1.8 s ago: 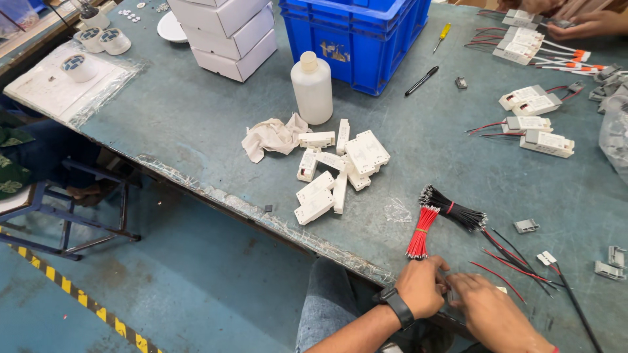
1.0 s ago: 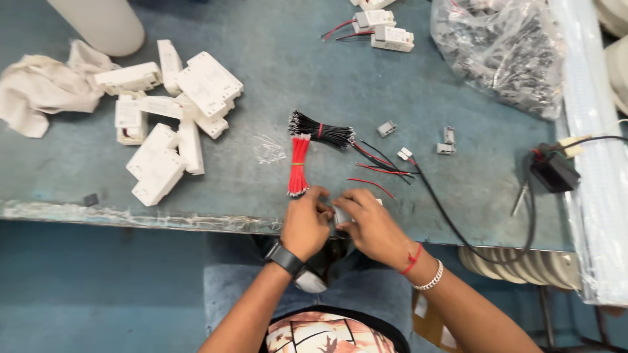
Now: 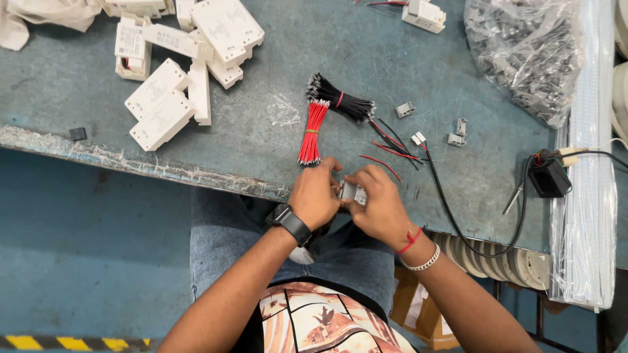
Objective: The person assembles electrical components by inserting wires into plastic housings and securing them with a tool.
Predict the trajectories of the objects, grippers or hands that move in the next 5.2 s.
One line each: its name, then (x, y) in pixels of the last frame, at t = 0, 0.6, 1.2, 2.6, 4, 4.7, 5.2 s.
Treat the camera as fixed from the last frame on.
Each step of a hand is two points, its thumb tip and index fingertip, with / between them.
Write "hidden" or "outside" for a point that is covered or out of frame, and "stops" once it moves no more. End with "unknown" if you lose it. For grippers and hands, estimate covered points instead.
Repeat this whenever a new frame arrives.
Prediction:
white driver module with grey cap and leads: (351, 193) (390, 232) (399, 260) (410, 121) (451, 27) stops
white plastic driver housing: (219, 34) (219, 34) (219, 34) (219, 34) (372, 193) (373, 177) (380, 196)
white plastic driver housing: (237, 20) (237, 20) (237, 20) (237, 20) (386, 184) (377, 183) (375, 178)
left hand: (344, 198)/(337, 171) (427, 312)/(389, 180) outside/(386, 200) (318, 169)/(310, 148) (324, 175)/(314, 152) (399, 205)/(389, 154) (382, 205)/(402, 162)
right hand: (345, 205)/(348, 180) (400, 264)/(392, 213) (446, 282)/(398, 236) (418, 143)/(429, 111) (423, 192)/(386, 182) (389, 219)/(393, 196) (419, 157)/(423, 154)

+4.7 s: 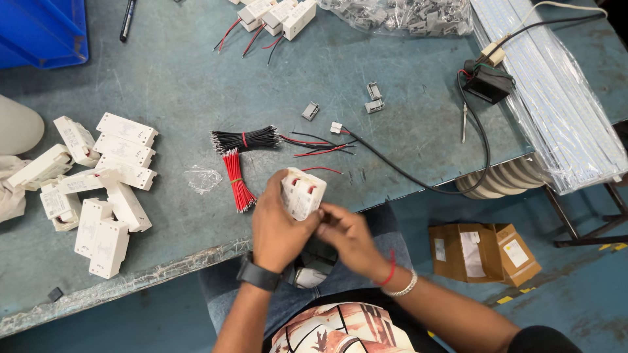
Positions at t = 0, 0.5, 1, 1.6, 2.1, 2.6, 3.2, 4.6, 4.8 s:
white plastic driver housing: (295, 193) (310, 208) (317, 214) (307, 214) stops
white plastic driver housing: (310, 193) (305, 190) (291, 201) stops
thin metal screwdriver tool: (464, 124) (464, 124) (464, 124) (464, 124) (471, 115) (381, 157) (294, 202) (297, 182) (287, 183)
red and black wire pair: (319, 152) (317, 150) (314, 175) (269, 206) (273, 216) (280, 219) (278, 221) (265, 205) hidden
left hand: (316, 213)/(285, 172) (307, 219)/(297, 175) (300, 183)/(300, 167) (274, 205)/(282, 195) (274, 218)/(271, 218) (280, 222)/(278, 220) (278, 225)/(274, 223) (264, 210)/(258, 195) (265, 201)/(260, 201)
right hand: (318, 229)/(313, 205) (335, 150)/(336, 146) (329, 193)/(327, 193) (305, 233)/(302, 216) (466, 121)/(479, 123) (383, 168)/(390, 129) (300, 211)/(296, 184) (299, 189)/(303, 154) (290, 189)/(288, 156)

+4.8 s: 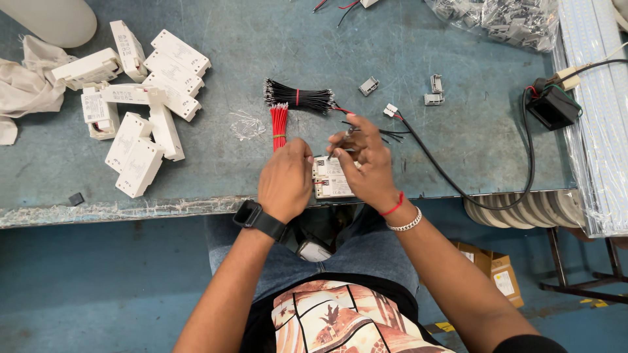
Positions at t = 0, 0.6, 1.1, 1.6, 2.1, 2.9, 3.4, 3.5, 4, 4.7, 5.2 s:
thin metal screwdriver tool: (341, 142) (331, 144) (329, 146) (339, 141) (345, 163) (331, 169) (462, 109) (465, 115) (472, 118) (472, 118) hidden
red and black wire pair: hidden hidden hidden hidden (321, 182) hidden hidden hidden hidden (301, 188) (301, 188)
red and black wire pair: (343, 111) (343, 111) (343, 111) (343, 111) (343, 111) (343, 111) (343, 111) (343, 111) (350, 117) (340, 114) (363, 94)
left hand: (311, 157)/(305, 155) (310, 162)/(305, 160) (307, 166)/(307, 161) (307, 165)/(305, 161) (311, 188)/(312, 184) (312, 191)/(314, 184) (321, 183)/(317, 181) (322, 182)/(318, 179) (320, 178)/(318, 173) (356, 159)/(346, 141) (325, 146)/(318, 132)
right hand: (337, 151)/(349, 116) (328, 155)/(332, 127) (326, 156)/(328, 129) (331, 152)/(340, 117) (340, 175)/(348, 141) (333, 181)/(333, 162) (454, 122)/(469, 95) (452, 122)/(460, 105) (366, 129)/(370, 130) (354, 112)/(357, 106) (375, 100)/(379, 104)

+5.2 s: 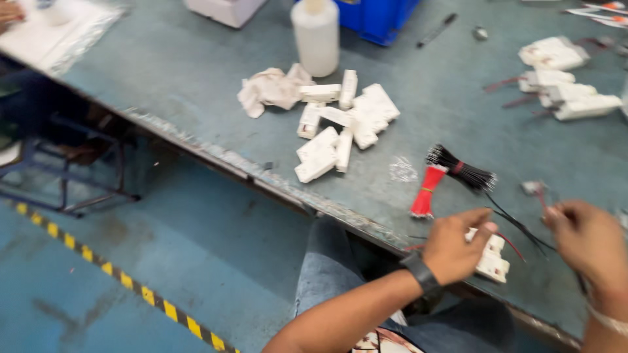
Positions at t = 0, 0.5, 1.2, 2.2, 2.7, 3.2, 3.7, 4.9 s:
thin metal screwdriver tool: hidden hidden outside outside (517, 229) (502, 229) (499, 228) (495, 228)
red and black wire pair: (543, 202) (507, 240) (463, 229) (466, 229) stops
left hand: (494, 225)/(489, 211) (500, 231)/(507, 232) (451, 227)/(451, 230) (446, 237)/(450, 229) (451, 232)/(458, 230) (449, 235)/(454, 231) (445, 241)/(455, 232) (445, 244)/(454, 233)
right hand: (551, 214)/(552, 220) (511, 248)/(511, 246) outside outside (504, 236)/(537, 210) (495, 234)/(519, 214) (491, 233)/(512, 214) (488, 233)/(506, 214)

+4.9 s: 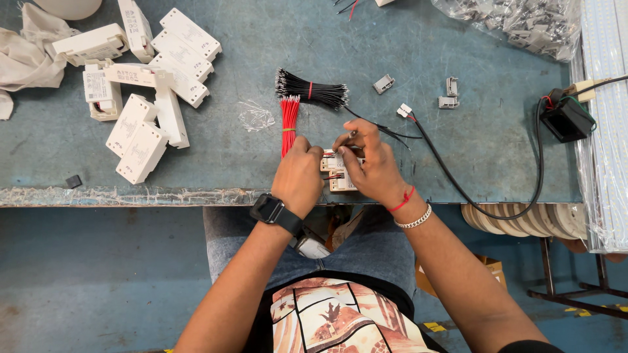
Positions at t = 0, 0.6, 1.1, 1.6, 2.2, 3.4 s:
thin metal screwdriver tool: (346, 140) (350, 139) (350, 137) (349, 135) (348, 139) (482, 140)
left hand: (314, 173)/(318, 158) (316, 153)/(322, 140) (317, 155)/(323, 151) (321, 162)/(323, 153) (320, 160)/(323, 154) (326, 164)/(329, 158)
right hand: (343, 148)/(349, 123) (347, 145)/(358, 115) (348, 142)/(359, 112) (345, 145)/(350, 116) (343, 148)/(346, 123) (476, 135)/(491, 125)

